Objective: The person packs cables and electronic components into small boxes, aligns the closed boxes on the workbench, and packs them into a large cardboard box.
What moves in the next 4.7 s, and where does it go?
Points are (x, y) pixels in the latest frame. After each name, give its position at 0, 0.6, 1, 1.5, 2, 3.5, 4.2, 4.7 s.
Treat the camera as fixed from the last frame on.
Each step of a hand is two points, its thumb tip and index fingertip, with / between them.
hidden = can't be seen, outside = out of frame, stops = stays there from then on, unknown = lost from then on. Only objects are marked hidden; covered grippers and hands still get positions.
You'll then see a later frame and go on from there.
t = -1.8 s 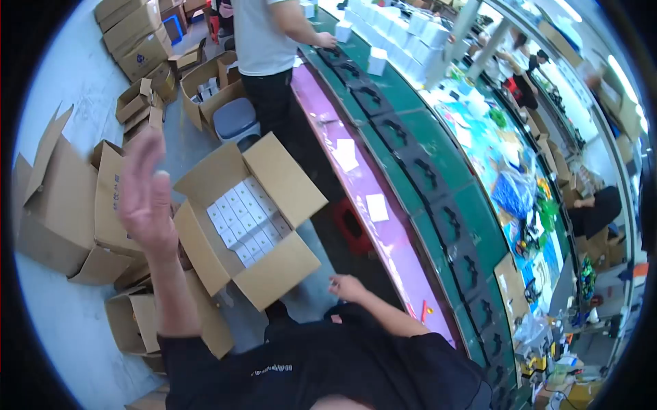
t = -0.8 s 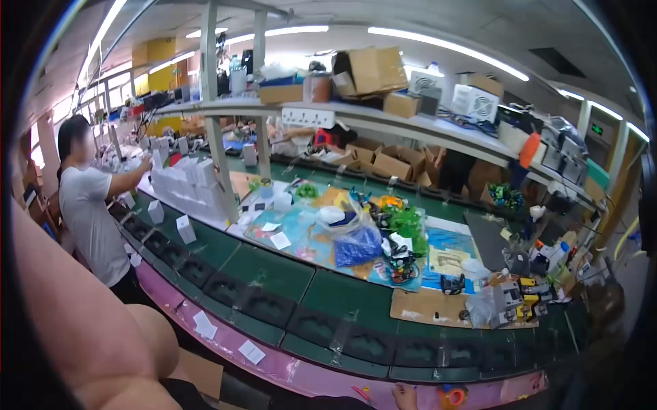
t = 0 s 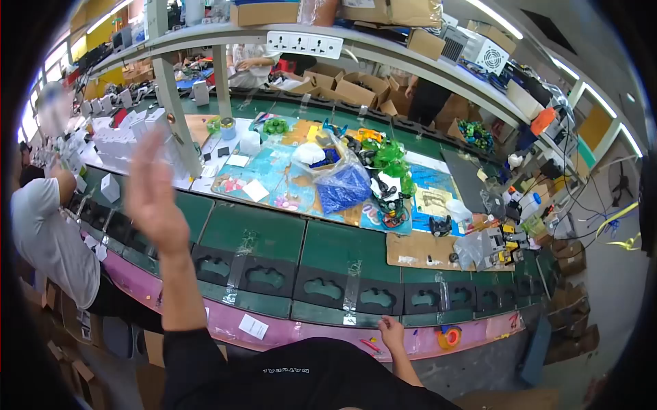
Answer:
left hand: (157, 161)/(151, 131) (285, 355)/(277, 345) (278, 355)/(272, 349) stops
right hand: (378, 322)/(382, 317) (394, 295)/(397, 302) (403, 293)/(398, 301) (407, 293)/(402, 300) (410, 293)/(405, 301) (417, 295)/(413, 302) (417, 297)/(418, 300) (416, 300)/(419, 302)

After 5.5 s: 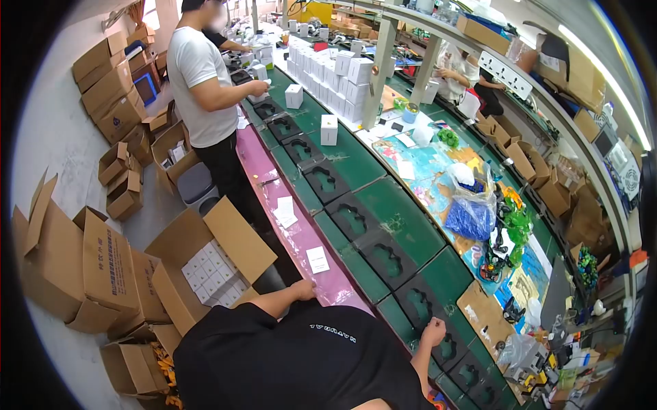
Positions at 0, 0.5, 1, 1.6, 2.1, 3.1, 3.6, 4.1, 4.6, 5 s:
left hand: (316, 296)/(313, 287) (326, 297)/(327, 292) (405, 313)/(411, 303) (429, 269)/(433, 257) (358, 138)/(360, 122) (316, 294)/(314, 290) (315, 295)/(316, 290) (317, 297)/(317, 289) (313, 293)/(309, 286) (314, 291)/(311, 286)
right hand: (434, 319)/(433, 321) (424, 324)/(430, 323) (419, 329)/(429, 326) (417, 332)/(426, 330) (422, 330)/(429, 329) (428, 337)/(437, 334) (431, 340)/(438, 337) (433, 344)/(440, 340) (435, 349)/(442, 341) (436, 351)/(442, 342)

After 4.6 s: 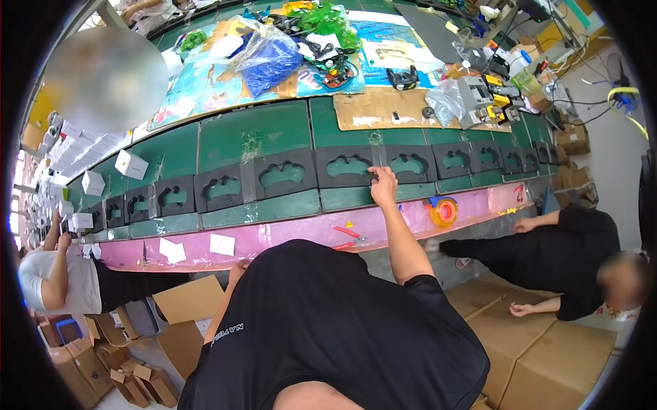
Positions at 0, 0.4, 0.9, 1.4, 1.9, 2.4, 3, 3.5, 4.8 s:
right hand: (375, 182)/(371, 170) (377, 181)/(372, 170) (381, 178)/(376, 167) (390, 178)/(384, 166) (393, 160)/(393, 162) (394, 164)/(393, 164) (396, 166)/(395, 165) (400, 163)/(400, 163) (406, 165)/(410, 165)

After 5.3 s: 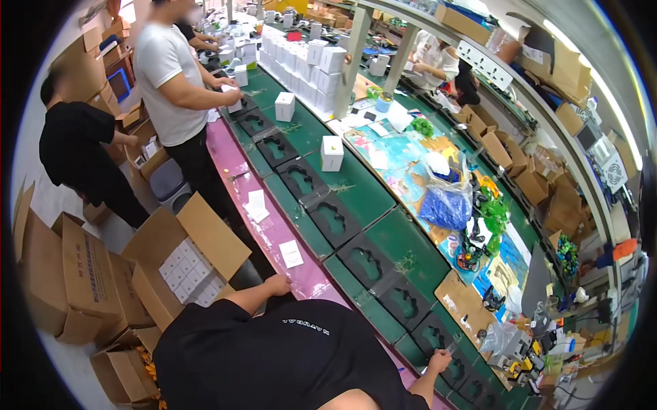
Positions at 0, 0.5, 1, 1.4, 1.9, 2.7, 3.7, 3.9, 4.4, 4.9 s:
right hand: (437, 350)/(438, 353) (420, 323)/(419, 328) (416, 323)/(418, 328) (417, 325)/(419, 330) (418, 328)/(421, 332) (422, 331)/(424, 335) (425, 335)/(427, 339) (425, 335)/(427, 340) stops

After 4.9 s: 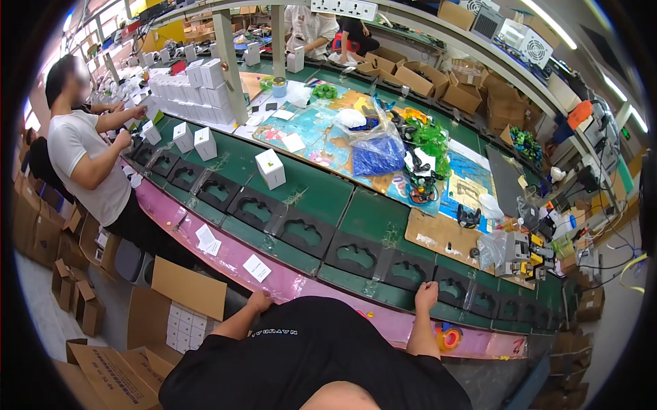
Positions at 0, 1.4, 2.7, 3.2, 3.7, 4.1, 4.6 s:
right hand: (424, 283)/(427, 286) (428, 282)/(431, 284) (384, 271)/(387, 272) (387, 272)/(390, 272) (390, 272)/(393, 273) stops

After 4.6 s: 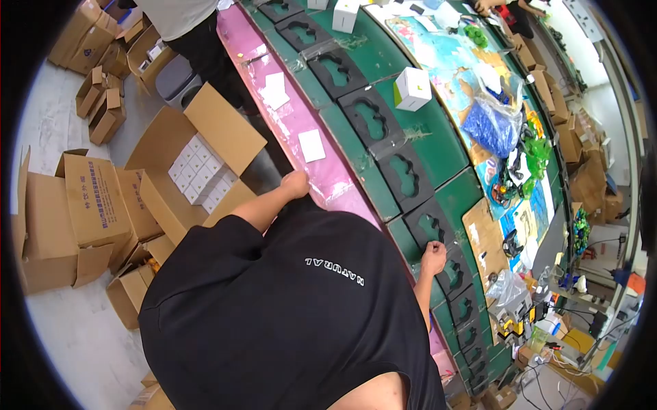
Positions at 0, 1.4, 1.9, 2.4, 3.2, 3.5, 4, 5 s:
small white box with green logo: (412, 89) (378, 10) (371, 9) (404, 45) (409, 59) (413, 61) (414, 60) (437, 112)
small white box with green logo: (345, 15) (345, 15) outside (390, 35) (388, 56) (389, 62) (397, 48) (423, 93)
small white box with green logo: (317, 3) (317, 3) (317, 3) (317, 3) outside outside (381, 39) (411, 53)
left hand: (307, 185)/(304, 184) (361, 31)/(380, 10) outside (379, 53)/(406, 38) outside outside (370, 50)/(400, 34) (410, 80)/(429, 52)
right hand: (430, 243)/(433, 244) (385, 42)/(393, 14) (373, 38)/(390, 18) (401, 76)/(423, 55) (406, 84)/(429, 65) (408, 90)/(429, 70) (408, 92)/(432, 72) (428, 138)/(456, 117)

